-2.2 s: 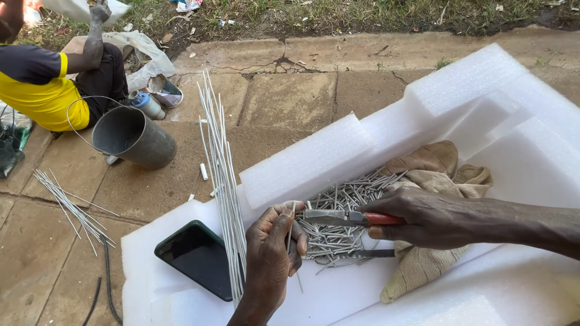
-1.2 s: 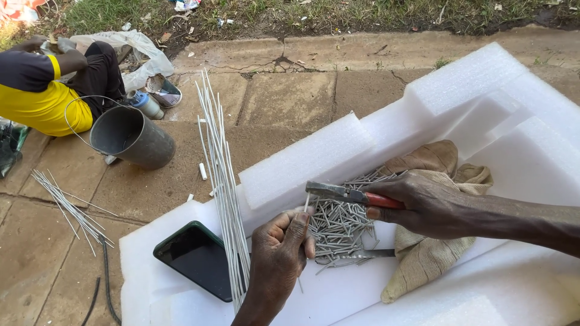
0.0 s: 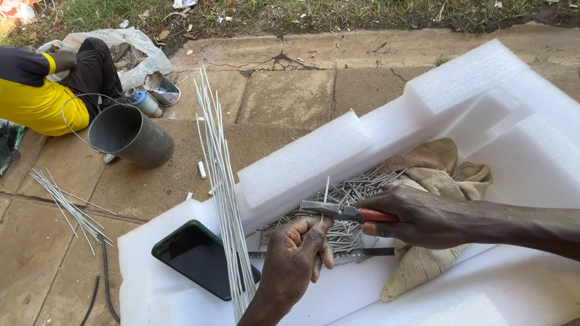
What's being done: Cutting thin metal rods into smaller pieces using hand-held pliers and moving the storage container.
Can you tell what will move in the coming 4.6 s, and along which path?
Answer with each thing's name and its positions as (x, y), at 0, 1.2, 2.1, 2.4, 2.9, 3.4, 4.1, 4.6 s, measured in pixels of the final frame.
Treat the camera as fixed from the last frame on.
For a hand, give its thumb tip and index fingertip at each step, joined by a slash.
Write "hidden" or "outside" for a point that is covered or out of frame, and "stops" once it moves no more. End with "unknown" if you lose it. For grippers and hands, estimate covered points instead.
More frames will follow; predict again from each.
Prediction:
red-handled pliers: (352, 213) (360, 224) (353, 203) (354, 199) (358, 197) (365, 205) (356, 208) (345, 204)
short thin metal rod: (324, 203) (326, 223) (327, 194) (320, 195) (318, 201) (319, 203) (315, 201) (307, 211)
left hand: (327, 220)/(330, 245) (318, 210)/(337, 229) (330, 222)/(340, 239) (319, 221)/(334, 231) (327, 228)/(339, 231) (328, 231)/(339, 236) (312, 216)/(321, 230) (307, 216)/(325, 232)
right hand: (361, 226)/(381, 232) (369, 250)/(386, 239) (361, 218)/(387, 219) (364, 216)/(381, 217) (370, 213)/(397, 214) (375, 224)/(384, 239) (358, 226)/(368, 236) (359, 206)/(351, 196)

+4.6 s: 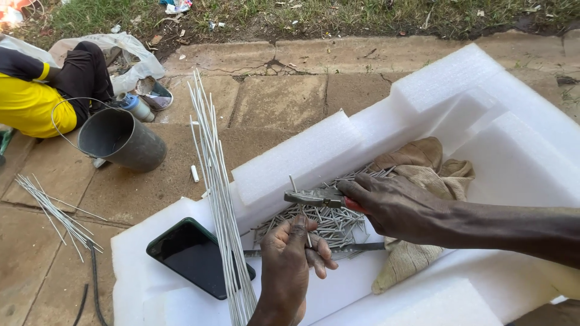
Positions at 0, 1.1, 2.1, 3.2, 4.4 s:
red-handled pliers: (337, 202) (344, 199) (347, 222) (348, 225) (358, 229)
short thin metal rod: (300, 208) (306, 189) (294, 221) hidden hidden
bundle of long metal rods: (220, 195) (220, 195) (220, 195) (228, 218) (218, 183)
left hand: (300, 213)/(318, 228) (300, 213)/(317, 228) (278, 206)/(283, 195) (264, 202)/(242, 176) (260, 202)/(234, 178)
right hand: (351, 203)/(343, 194) (354, 207)/(364, 208) (360, 232)/(379, 231) (364, 243)/(364, 229) (404, 239)/(390, 214)

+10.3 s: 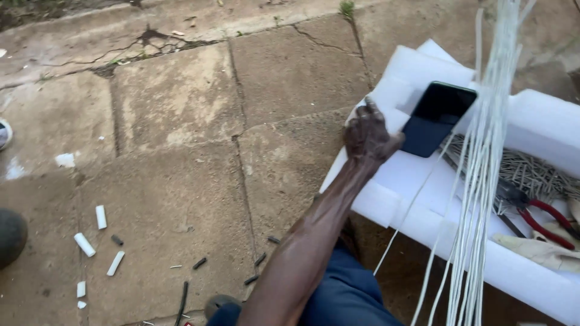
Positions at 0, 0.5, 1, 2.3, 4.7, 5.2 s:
white foam container: (503, 177) (303, 117) (177, 178) (217, 209) stops
bundle of long metal rods: (482, 163) (482, 163) (482, 163) (482, 163) (482, 163) (187, 238)
left hand: (396, 135)/(364, 103) (191, 156)/(142, 159) (106, 242)/(78, 260) (222, 228)/(204, 247) (213, 257)/(187, 259) (245, 244)/(224, 249)

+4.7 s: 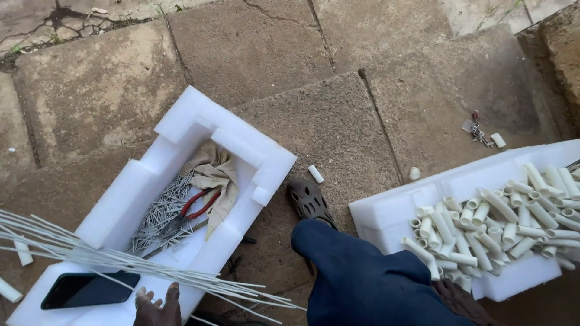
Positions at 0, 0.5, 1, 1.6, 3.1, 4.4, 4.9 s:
bundle of long metal rods: (127, 263) (136, 269) (119, 296) outside outside outside outside
left hand: (174, 282)/(143, 291) (212, 260)/(188, 269) (211, 294)/(177, 293) outside outside outside outside

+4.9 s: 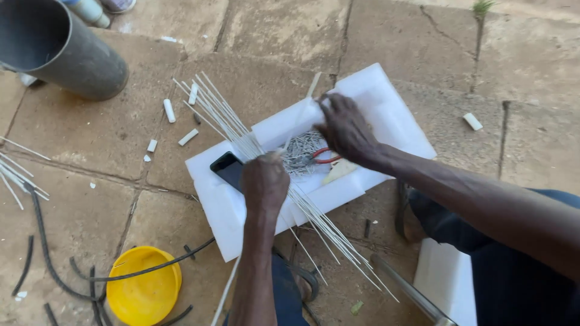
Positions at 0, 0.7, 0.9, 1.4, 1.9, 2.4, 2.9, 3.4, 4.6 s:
red-handled pliers: (313, 158) (310, 165) (316, 153) (338, 118) (320, 138) (316, 146) (316, 144) (314, 145) (322, 127)
long thin metal rod: (268, 181) (241, 184) (254, 172) (235, 174) (247, 154) (240, 174) (251, 170) (253, 181) (234, 177)
left hand: (281, 165)/(286, 163) (262, 160)/(267, 154) (262, 155)/(264, 150) (243, 155)/(246, 153) (252, 144)/(247, 136) (255, 152)/(254, 163) (269, 145)/(265, 150) (275, 159)/(280, 150) (249, 166)/(251, 158)
right hand: (317, 128)/(322, 111) (320, 166)/(327, 162) (324, 155)/(328, 146) (337, 145)/(345, 155) (322, 154)/(335, 163) (317, 159)/(320, 167) (313, 157)/(327, 172) (314, 160)/(326, 170) (324, 141)/(327, 151)

